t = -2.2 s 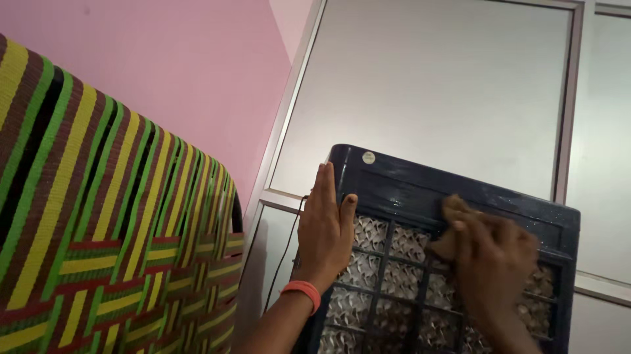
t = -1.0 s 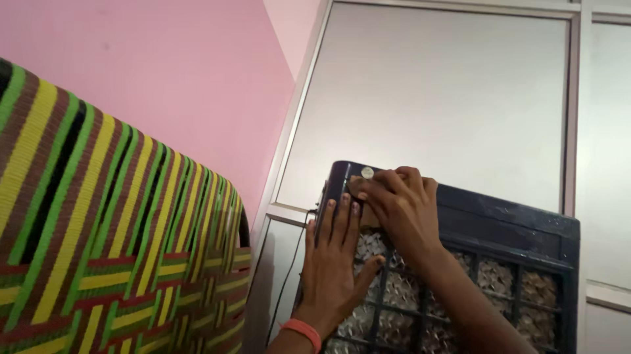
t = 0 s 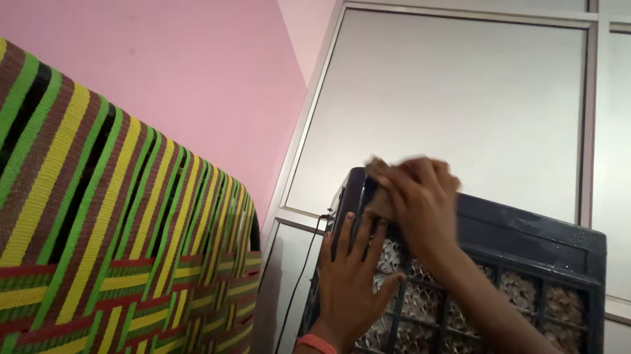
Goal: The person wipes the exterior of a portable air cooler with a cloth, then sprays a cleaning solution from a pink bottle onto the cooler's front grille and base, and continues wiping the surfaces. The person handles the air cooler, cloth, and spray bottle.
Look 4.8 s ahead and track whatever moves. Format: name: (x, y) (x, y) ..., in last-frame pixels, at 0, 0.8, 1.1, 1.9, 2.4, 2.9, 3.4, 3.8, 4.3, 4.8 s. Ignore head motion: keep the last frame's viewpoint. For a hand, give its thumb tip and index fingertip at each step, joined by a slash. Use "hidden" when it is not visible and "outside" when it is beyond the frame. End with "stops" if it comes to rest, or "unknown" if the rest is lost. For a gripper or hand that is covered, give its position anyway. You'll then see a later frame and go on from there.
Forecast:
brown cleaning cloth: (385, 187) (396, 177) (388, 178) (449, 198) (516, 223) (524, 228) (477, 224) (595, 262) (453, 240) (510, 263)
left hand: (403, 270)/(381, 221) (399, 271)/(384, 224) (398, 269)/(383, 221) (436, 269)/(420, 214) (438, 276)/(422, 222) (443, 278)/(421, 219) (439, 277)/(419, 221) (448, 283)/(425, 223) (444, 285)/(420, 220) (437, 278)/(412, 218)
right hand: (384, 182)/(384, 173) (375, 190)/(376, 160) (372, 191)/(373, 158) (425, 212)/(428, 178) (513, 231)/(507, 197) (501, 238)/(508, 202) (452, 239)/(449, 212) (563, 262)/(567, 238) (447, 262)/(436, 222) (505, 284)/(500, 258)

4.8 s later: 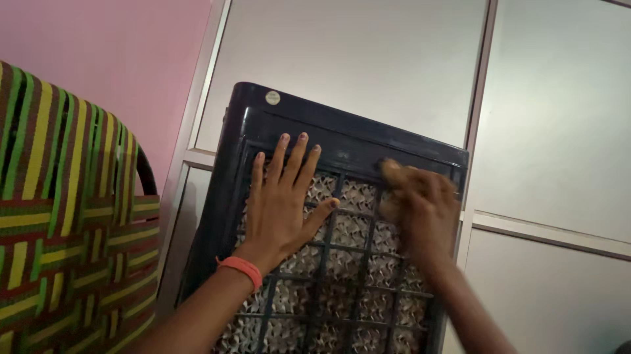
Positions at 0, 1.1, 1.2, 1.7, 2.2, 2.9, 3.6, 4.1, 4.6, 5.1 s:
brown cleaning cloth: (402, 187) (462, 173) (452, 172) (426, 157) (466, 181) (460, 177) (450, 241) (447, 215) (415, 211) (417, 221)
left hand: (337, 200)/(316, 146) (345, 203)/(321, 148) (345, 203)/(321, 148) (344, 203)/(319, 150) (346, 203)/(320, 148) (342, 204)/(315, 146) (345, 206)/(317, 148) (342, 209)/(316, 150) (338, 220)/(318, 164) (333, 259)/(321, 206)
right hand: (397, 205)/(394, 183) (462, 172)/(466, 160) (451, 169)/(456, 155) (424, 153)/(425, 130) (468, 180)/(478, 157) (466, 175)/(476, 161) (451, 246)/(462, 222) (440, 215)/(452, 190) (413, 209)/(423, 185) (415, 223)/(422, 202)

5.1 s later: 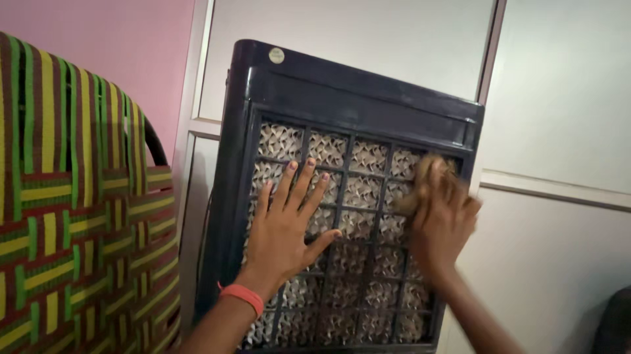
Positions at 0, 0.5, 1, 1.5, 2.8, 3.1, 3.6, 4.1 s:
brown cleaning cloth: (429, 185) (417, 212) (414, 206) (421, 194) (412, 241) (413, 210) (428, 219) (414, 221)
right hand: (427, 187)/(435, 165) (414, 217)/(424, 196) (414, 217)/(418, 190) (414, 214)/(418, 179) (410, 247)/(410, 227) (416, 217)/(414, 194) (424, 233)/(423, 210) (412, 234)/(411, 209)

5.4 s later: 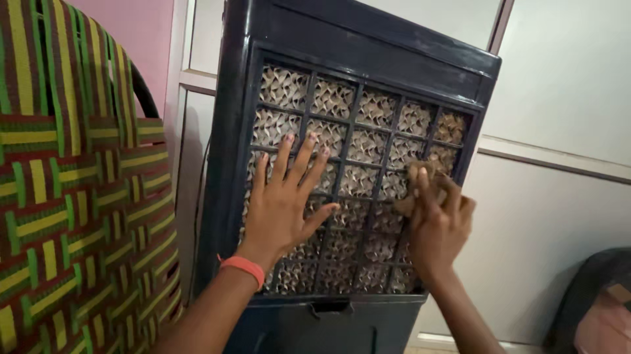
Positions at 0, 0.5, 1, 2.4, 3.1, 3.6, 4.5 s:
brown cleaning cloth: (418, 187) (415, 215) (425, 209) (402, 243) (397, 285) (424, 252) (443, 285)
left hand: (334, 204)/(324, 150) (330, 221)/(320, 168) (329, 221)/(319, 168) (328, 223)/(316, 172) (326, 226)/(315, 176) (325, 233)/(314, 181) (326, 232)/(314, 180)
right hand: (422, 194)/(421, 175) (412, 224)/(409, 204) (427, 219)/(425, 199) (403, 255)/(405, 232) (396, 303)/(391, 276) (422, 262)/(418, 239) (444, 293)/(449, 271)

